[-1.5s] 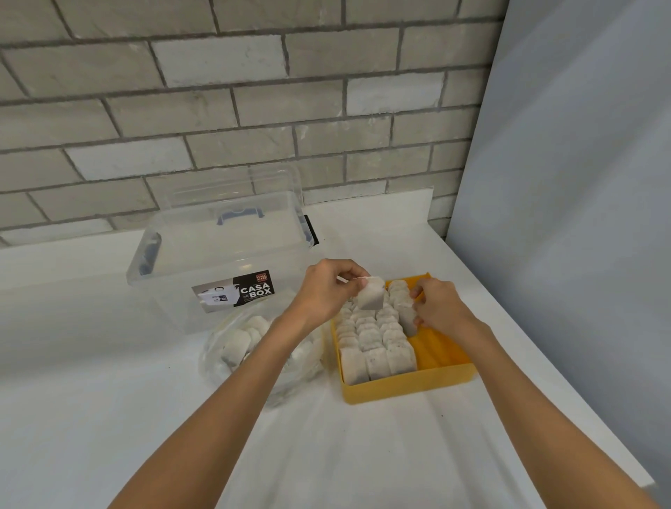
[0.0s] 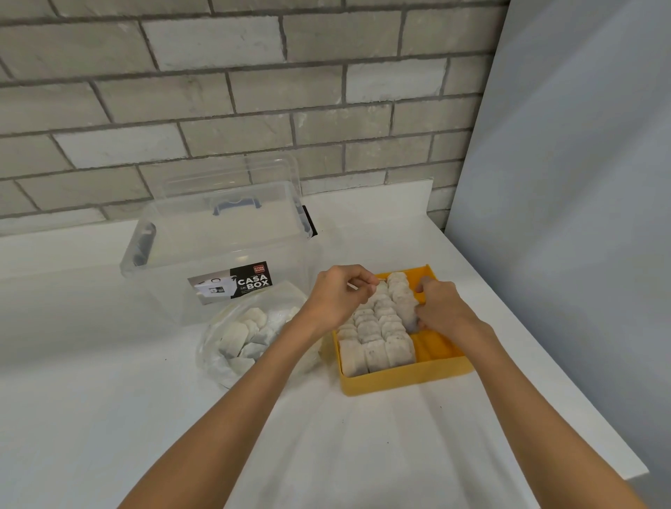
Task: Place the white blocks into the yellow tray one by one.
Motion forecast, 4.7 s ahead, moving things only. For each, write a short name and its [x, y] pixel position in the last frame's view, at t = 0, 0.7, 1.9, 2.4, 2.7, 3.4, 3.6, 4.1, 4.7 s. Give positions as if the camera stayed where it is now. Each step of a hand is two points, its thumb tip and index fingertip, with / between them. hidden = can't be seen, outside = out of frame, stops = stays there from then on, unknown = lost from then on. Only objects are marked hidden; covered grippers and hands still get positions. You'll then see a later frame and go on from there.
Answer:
white tea bag block: hidden hidden [258, 312] [278, 296] [284, 299] [357, 286] [359, 286] [354, 287] [393, 288]
white tea bag block: hidden hidden hidden hidden [302, 291] [407, 289] [417, 315] [408, 316] [409, 321]
left hand: [370, 285]/[378, 286] [236, 317]/[243, 312] [265, 323]/[257, 294] [279, 300]/[278, 297] [290, 291]/[290, 288] [352, 279]/[355, 276] [353, 279]/[355, 278] [348, 280]/[349, 279] [383, 286]/[381, 281]
right hand: [426, 304]/[418, 292] [304, 302]/[291, 304] [263, 305]/[265, 296] [291, 273]/[287, 273] [292, 273]/[287, 271] [413, 271]/[409, 274] [426, 297]/[419, 300] [420, 302]/[414, 305] [414, 287]/[400, 278]

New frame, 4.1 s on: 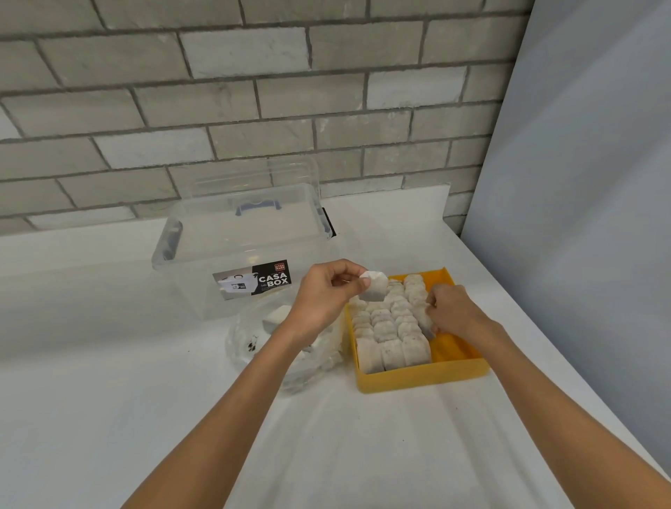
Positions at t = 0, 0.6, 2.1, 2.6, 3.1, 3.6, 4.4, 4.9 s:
white tea bag block: [373, 285] [412, 288] [430, 328] stops
white tea bag block: hidden hidden hidden hidden hidden [286, 301] [262, 309] [256, 298]
left hand: [368, 278]/[368, 277] [402, 286]/[399, 281] [380, 296]/[383, 287] [283, 312]/[288, 307] [275, 325]/[269, 318] [284, 316]/[285, 315] [262, 295]/[265, 294] [251, 278]/[257, 278]
right hand: [437, 304]/[431, 307] [432, 288]/[418, 279] [437, 312]/[430, 297] [327, 311]/[316, 309] [311, 317]/[302, 307] [285, 301]/[292, 311] [292, 328]/[291, 328] [295, 301]/[298, 298]

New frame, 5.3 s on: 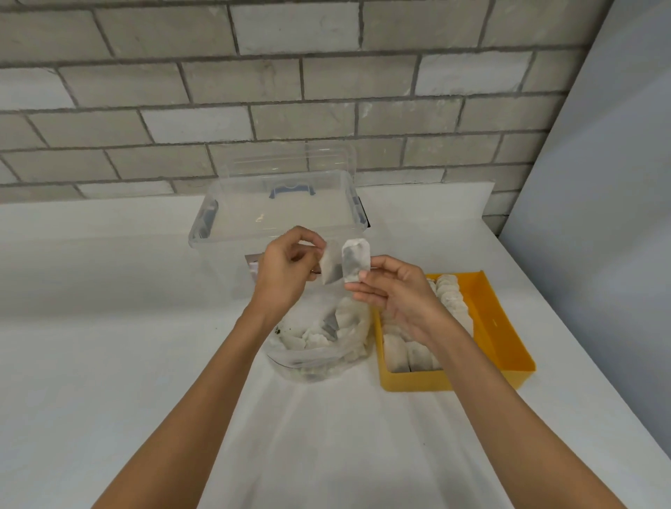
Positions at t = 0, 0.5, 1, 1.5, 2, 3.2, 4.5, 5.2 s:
white tea bag block: [330, 262] [392, 275] [424, 288] [422, 296] [429, 301] [470, 346] hidden [472, 347]
white tea bag block: [355, 259] [408, 262] [468, 302] [468, 335] [462, 340] hidden hidden hidden
left hand: [316, 252]/[324, 246] [400, 265]/[402, 263] [423, 274]/[427, 260] [420, 282]/[427, 274] [427, 289]/[429, 289] [429, 304]/[435, 300] [314, 311]/[326, 311] [305, 357]/[277, 314]
right hand: [358, 276]/[355, 268] [420, 257]/[416, 247] [482, 289]/[477, 290] [489, 326]/[479, 320] [477, 328]/[472, 326] [491, 337]/[484, 338] [402, 300]/[394, 297] [330, 356]/[313, 298]

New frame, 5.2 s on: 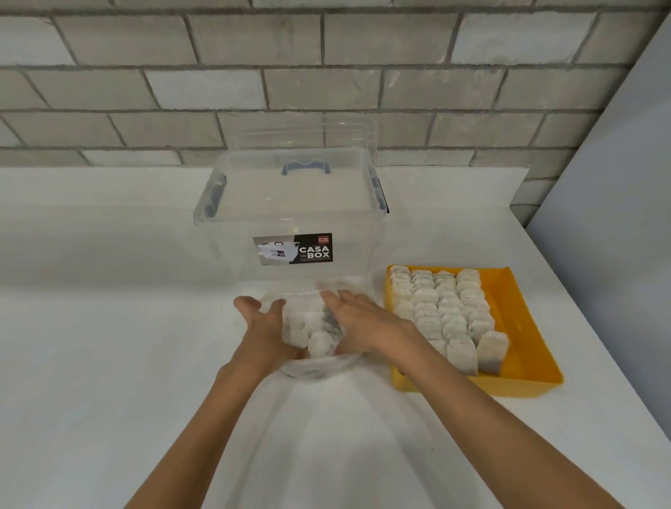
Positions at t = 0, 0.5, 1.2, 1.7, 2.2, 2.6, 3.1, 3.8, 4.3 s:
clear plastic bag of white sachets: [315, 334] [317, 315] [317, 327] [326, 334] stops
white tea bag block: hidden hidden hidden hidden [338, 280] [353, 284] [356, 288] [382, 259] [417, 265]
white tea bag block: hidden hidden hidden hidden hidden hidden hidden [357, 268] [401, 285]
left hand: [312, 349]/[284, 301] [303, 349]/[287, 268] [307, 320]/[297, 288] [304, 291]/[308, 292] [331, 260]/[334, 260] [306, 290]/[312, 296] [303, 310]/[301, 300] [364, 289]/[353, 285] [399, 252]/[395, 253]
right hand: [338, 349]/[323, 286] [345, 344]/[328, 267] [352, 309]/[329, 292] [347, 310]/[331, 298] [342, 285]/[340, 290] [358, 288]/[360, 295] [363, 289]/[363, 298] [379, 267]/[377, 277] [413, 277]/[412, 281]

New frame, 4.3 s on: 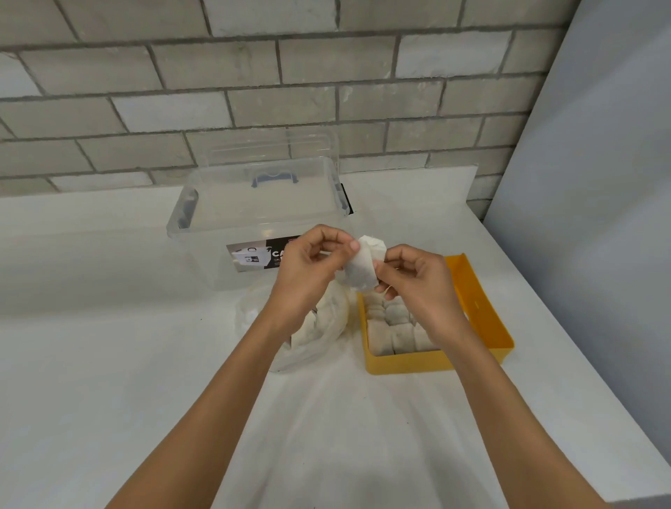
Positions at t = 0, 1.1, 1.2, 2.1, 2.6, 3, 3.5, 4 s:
white tea bag block: [375, 253] [456, 332] [455, 332] hidden hidden hidden hidden hidden
white tea bag block: [359, 268] [406, 295] [405, 295] [459, 331] stops
left hand: [357, 241]/[354, 243] [405, 266]/[403, 268] [405, 268]/[403, 270] [451, 320]/[457, 314] [446, 320]/[455, 304] [413, 288]/[418, 278] [306, 288]/[315, 287] [312, 342]/[282, 295]
right hand: [373, 264]/[372, 267] [480, 328]/[473, 322] [476, 324]/[470, 322] [504, 306]/[484, 293] [504, 316]/[484, 303] [491, 298]/[474, 289] [353, 287]/[337, 284] [310, 343]/[302, 285]

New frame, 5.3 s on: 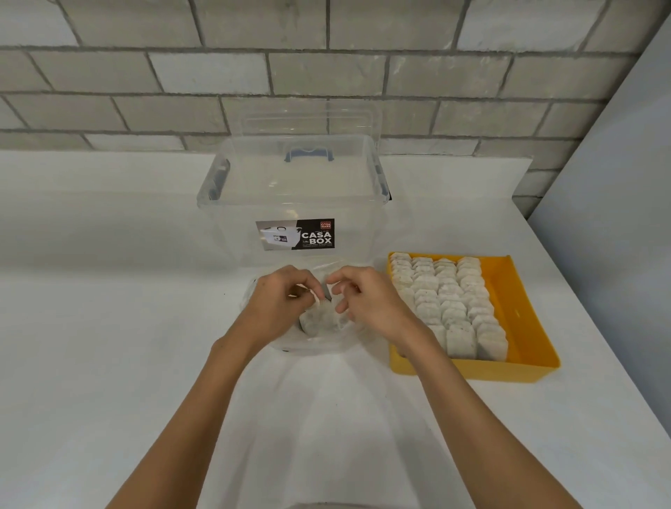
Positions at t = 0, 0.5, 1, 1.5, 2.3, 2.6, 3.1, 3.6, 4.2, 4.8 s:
white tea bag block: [316, 305] [326, 282] [316, 272] [293, 276] [323, 254] [401, 213] [472, 227] [454, 237] [453, 247] [506, 263]
white tea bag block: hidden hidden hidden hidden [350, 260] [422, 217] [512, 238] [494, 271] [489, 272] hidden
left hand: [305, 297]/[322, 299] [310, 279]/[332, 269] [304, 259]/[308, 259] [287, 263]/[290, 262] [319, 240]/[321, 239] [401, 196]/[400, 196] [477, 205]/[475, 208] [459, 217]/[458, 219] [458, 229]/[458, 228] [504, 248]/[505, 247]
right hand: [349, 288]/[327, 280] [328, 287]/[325, 277] [339, 285]/[333, 283] [333, 313]/[327, 302] [355, 272]/[358, 254] [427, 222]/[423, 201] [518, 232]/[516, 232] [505, 256]/[504, 255] [504, 259]/[504, 258] [525, 256]/[520, 239]

